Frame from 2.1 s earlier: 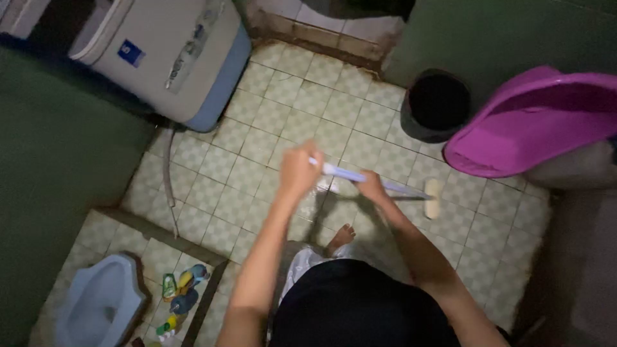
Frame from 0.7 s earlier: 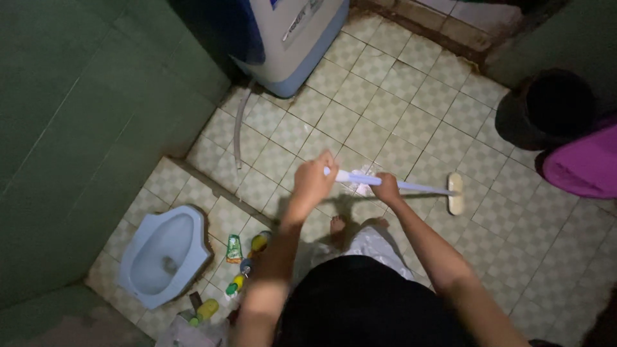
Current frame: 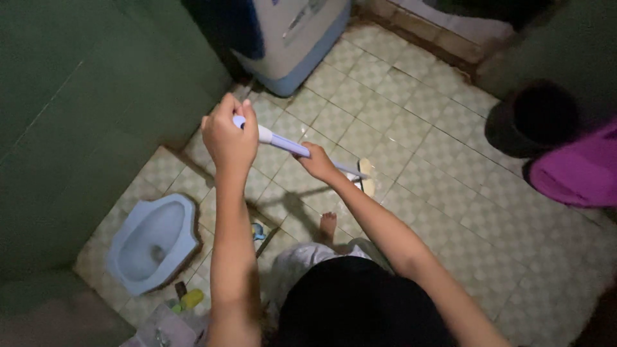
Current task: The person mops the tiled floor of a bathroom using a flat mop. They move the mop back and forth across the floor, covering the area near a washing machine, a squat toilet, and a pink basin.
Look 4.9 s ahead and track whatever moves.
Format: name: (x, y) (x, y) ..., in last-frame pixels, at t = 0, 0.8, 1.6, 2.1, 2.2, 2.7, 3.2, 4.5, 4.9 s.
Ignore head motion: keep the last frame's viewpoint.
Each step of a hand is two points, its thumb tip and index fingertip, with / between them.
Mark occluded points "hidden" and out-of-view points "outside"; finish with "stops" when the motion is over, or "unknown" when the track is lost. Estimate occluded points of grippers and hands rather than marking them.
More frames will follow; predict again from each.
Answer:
lavender-handled flat mop with cream head: (316, 155) (420, 251) (442, 274) (304, 197) (272, 182) (350, 239) (315, 208) (488, 244) (551, 279)
left hand: (247, 102)/(240, 119) (363, 232)/(356, 236) (393, 252)/(385, 249) (215, 158)/(211, 161) (176, 140)/(172, 148) (295, 195)/(293, 197) (250, 148)/(247, 151) (486, 197)/(470, 208) (542, 239)/(531, 235)
right hand: (296, 157)/(297, 155) (379, 234)/(381, 229) (405, 252)/(410, 250) (279, 188)/(282, 187) (256, 178)/(257, 175) (337, 226)/(338, 224) (298, 193)/(301, 188) (432, 226)/(435, 218) (489, 251)/(492, 243)

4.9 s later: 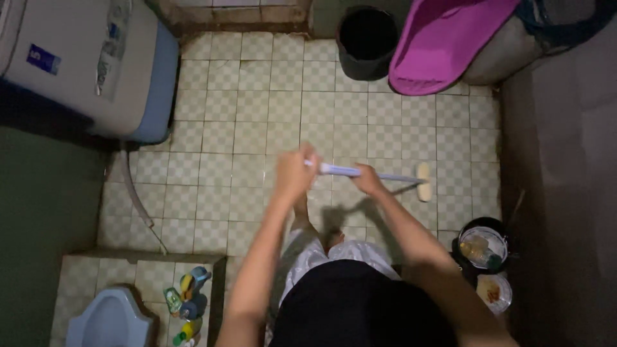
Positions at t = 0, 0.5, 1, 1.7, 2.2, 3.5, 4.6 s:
lavender-handled flat mop with cream head: (376, 175) (318, 121) (274, 68) (245, 70) (357, 107) (325, 148) (227, 173)
left hand: (315, 156)/(312, 157) (243, 84)/(240, 87) (185, 22)/(184, 34) (143, 21)/(138, 30) (301, 73)/(296, 81) (247, 160)/(247, 161) (137, 179)/(132, 183)
right hand: (347, 177)/(348, 170) (301, 132)/(298, 124) (263, 91)/(261, 87) (232, 98)/(232, 86) (333, 125)/(335, 120) (310, 162)/(309, 160) (236, 181)/(237, 181)

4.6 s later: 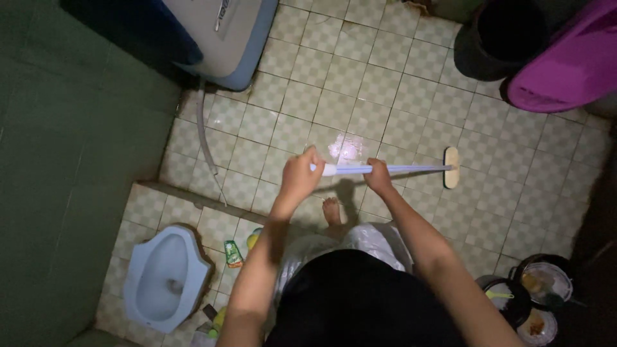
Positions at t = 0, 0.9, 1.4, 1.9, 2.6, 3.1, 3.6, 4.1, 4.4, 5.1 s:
lavender-handled flat mop with cream head: (388, 169) (387, 224) (334, 254) (357, 265) (247, 230) (309, 227) (386, 212) (385, 137) (452, 167) (361, 15)
left hand: (323, 161)/(316, 164) (325, 226)/(320, 232) (250, 279)/(247, 281) (279, 281)/(278, 286) (121, 239)/(125, 254) (232, 199)/(223, 209) (337, 176)/(327, 180) (347, 60)/(331, 83) (415, 126)/(412, 118) outside
right hand: (365, 170)/(367, 170) (362, 210)/(366, 210) (310, 246)/(311, 239) (331, 246)/(330, 242) (234, 219)/(236, 213) (294, 213)/(296, 206) (365, 195)/(367, 190) (351, 137)/(352, 129) (414, 163)/(416, 162) (327, 34)/(329, 28)

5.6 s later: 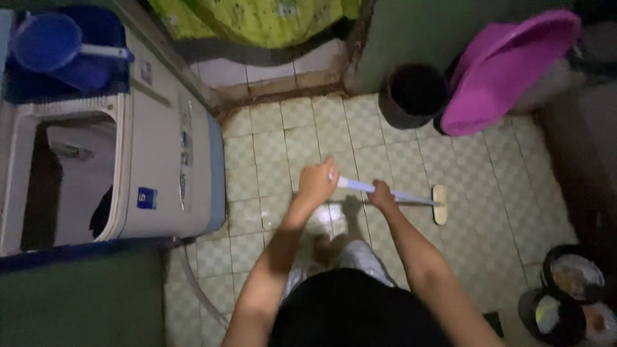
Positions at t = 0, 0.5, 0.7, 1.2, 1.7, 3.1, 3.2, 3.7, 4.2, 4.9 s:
lavender-handled flat mop with cream head: (389, 193) (269, 171) (276, 169) (331, 167) (299, 212) (259, 306) (255, 312) outside (289, 295) outside
left hand: (337, 172)/(333, 172) (188, 156)/(182, 175) (194, 159)/(191, 176) (273, 198)/(268, 206) (262, 265)/(271, 274) outside outside outside outside outside
right hand: (366, 193)/(370, 185) (255, 182)/(257, 178) (262, 181)/(262, 180) (313, 187)/(315, 184) (294, 227)/(284, 223) (264, 301)/(262, 298) (262, 303)/(260, 301) outside (286, 291)/(288, 287) outside

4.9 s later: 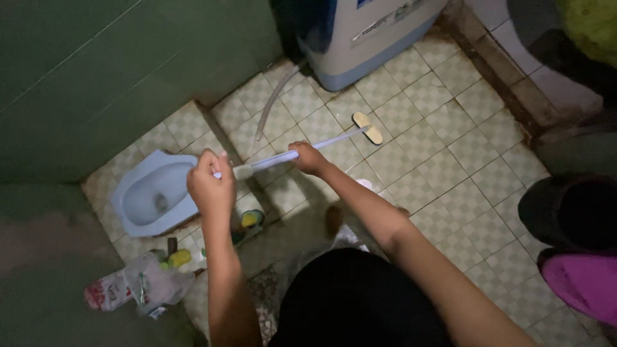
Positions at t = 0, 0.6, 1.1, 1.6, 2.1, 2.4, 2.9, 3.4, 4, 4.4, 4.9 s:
lavender-handled flat mop with cream head: (307, 150) (464, 65) (478, 12) (529, 83) outside (489, 81) (478, 146) (519, 136) (491, 267) (560, 244) (480, 325)
left hand: (225, 154)/(218, 173) (419, 49)/(411, 55) outside (524, 13)/(507, 12) outside outside (544, 47)/(538, 44) outside/(608, 23) (558, 208)/(553, 205) outside (551, 300)/(555, 288)
right hand: (291, 158)/(291, 157) (428, 87)/(427, 84) (421, 43)/(424, 34) (478, 97)/(483, 95) outside (458, 83)/(466, 84) (450, 138)/(456, 140) (494, 119)/(492, 125) (458, 233)/(462, 234) (512, 209)/(518, 208) (445, 285)/(454, 286)

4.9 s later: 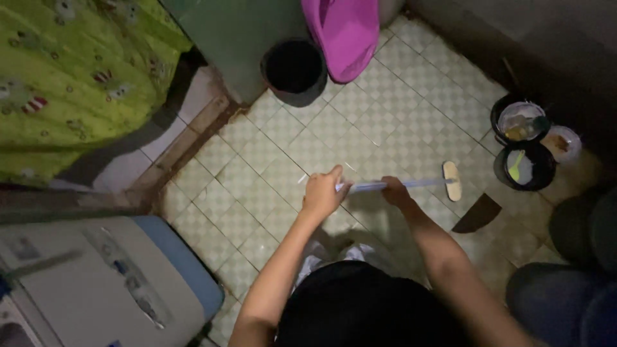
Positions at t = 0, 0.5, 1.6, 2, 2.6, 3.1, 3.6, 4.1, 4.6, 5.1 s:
lavender-handled flat mop with cream head: (399, 184) (258, 112) (322, 46) (385, 47) (294, 132) (257, 208) (274, 208) (259, 270) (360, 152) (310, 285)
left hand: (352, 185)/(341, 178) (159, 70)/(156, 88) outside/(249, 3) (345, 35)/(338, 44) (220, 154)/(221, 161) (176, 270)/(183, 280) (212, 285)/(212, 288) outside (331, 205)/(332, 215) outside
right hand: (377, 186)/(376, 178) (243, 128)/(247, 115) (301, 83)/(302, 78) (364, 84)/(360, 75) (283, 162)/(280, 159) (264, 224)/(253, 218) (278, 218)/(276, 217) (266, 272)/(258, 276) (346, 170)/(344, 169) (307, 276)/(303, 282)

